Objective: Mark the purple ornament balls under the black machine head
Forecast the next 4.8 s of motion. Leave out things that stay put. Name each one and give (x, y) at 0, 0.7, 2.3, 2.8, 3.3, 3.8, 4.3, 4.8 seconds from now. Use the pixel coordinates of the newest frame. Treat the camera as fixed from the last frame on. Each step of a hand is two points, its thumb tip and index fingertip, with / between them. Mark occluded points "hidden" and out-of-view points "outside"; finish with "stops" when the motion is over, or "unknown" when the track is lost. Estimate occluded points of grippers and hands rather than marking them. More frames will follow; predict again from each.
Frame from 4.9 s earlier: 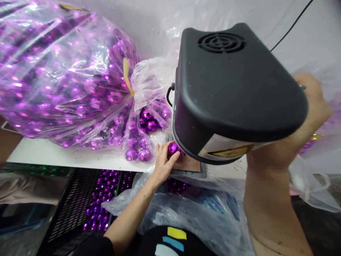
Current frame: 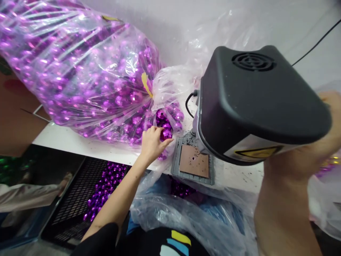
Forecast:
red press lever handle: hidden (325, 110) hidden (261, 191) (286, 174) (335, 143) (337, 142) (336, 135)
purple ornament ball: (166, 134) (186, 154) (196, 157) (196, 157) (196, 159) (185, 198) hidden hidden
purple ornament ball: hidden (162, 154) (162, 154) (162, 154) (162, 154) (162, 154) (165, 151) (168, 148)
left hand: (170, 138)/(164, 131) (190, 157)/(187, 147) (204, 164)/(202, 154) (204, 164)/(202, 153) (200, 166)/(199, 153) (160, 155)/(152, 146) (161, 154)/(173, 141) (160, 155)/(165, 144)
right hand: (304, 99)/(282, 111) (297, 95)/(280, 111) unknown

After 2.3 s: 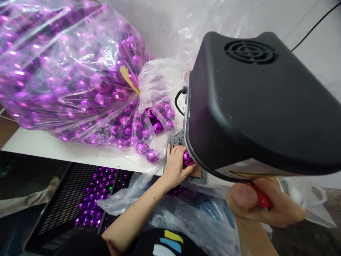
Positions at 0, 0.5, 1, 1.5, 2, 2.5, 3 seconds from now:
red press lever handle: hidden (252, 194) (280, 181) (338, 152) (340, 151) (340, 144) (338, 139)
purple ornament ball: (188, 158) (188, 157) (187, 159) (177, 202) hidden hidden hidden
purple ornament ball: (152, 156) (152, 156) (152, 156) (152, 156) (155, 152) (159, 149) (162, 147)
left hand: (196, 165)/(194, 154) (195, 165)/(194, 152) (192, 166)/(191, 153) (150, 158)/(141, 149) (152, 156)/(164, 142) (151, 157)/(155, 145) (162, 153)/(161, 140)

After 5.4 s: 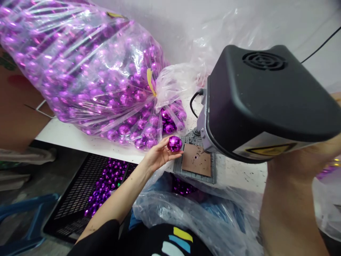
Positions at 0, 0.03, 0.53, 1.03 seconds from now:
purple ornament ball: (174, 144) (176, 145) (190, 151) (199, 157)
left hand: (170, 139)/(175, 138) (171, 140)/(175, 139) (192, 152)/(190, 145) (200, 163)/(201, 150)
right hand: (332, 96)/(293, 110) (330, 98)/(292, 109) (309, 96)/(288, 108) (316, 98)/(288, 106)

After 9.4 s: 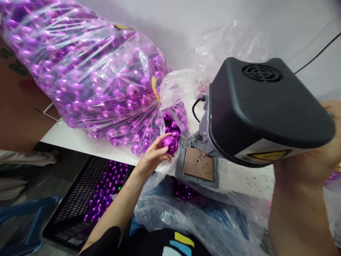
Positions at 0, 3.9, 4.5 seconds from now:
purple ornament ball: hidden (173, 145) (193, 156)
left hand: (169, 148)/(171, 134) (175, 147)/(174, 137) (197, 157)/(195, 149)
right hand: (305, 105)/(285, 114) (323, 121)/(295, 129) (309, 103)/(289, 114)

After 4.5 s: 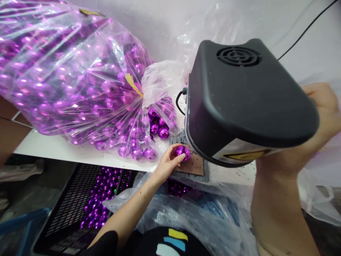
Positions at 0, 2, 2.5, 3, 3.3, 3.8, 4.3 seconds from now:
purple ornament ball: (182, 153) (191, 156) (188, 159) hidden hidden hidden hidden
purple ornament ball: (164, 132) (164, 132) (164, 132) (164, 132) (165, 131) (174, 151) (184, 152)
left hand: (185, 155)/(184, 146) (197, 163)/(194, 149) (194, 165)/(191, 152) (166, 144)/(171, 136) (165, 135)/(169, 128) (176, 148)/(177, 147) (190, 155)/(185, 146)

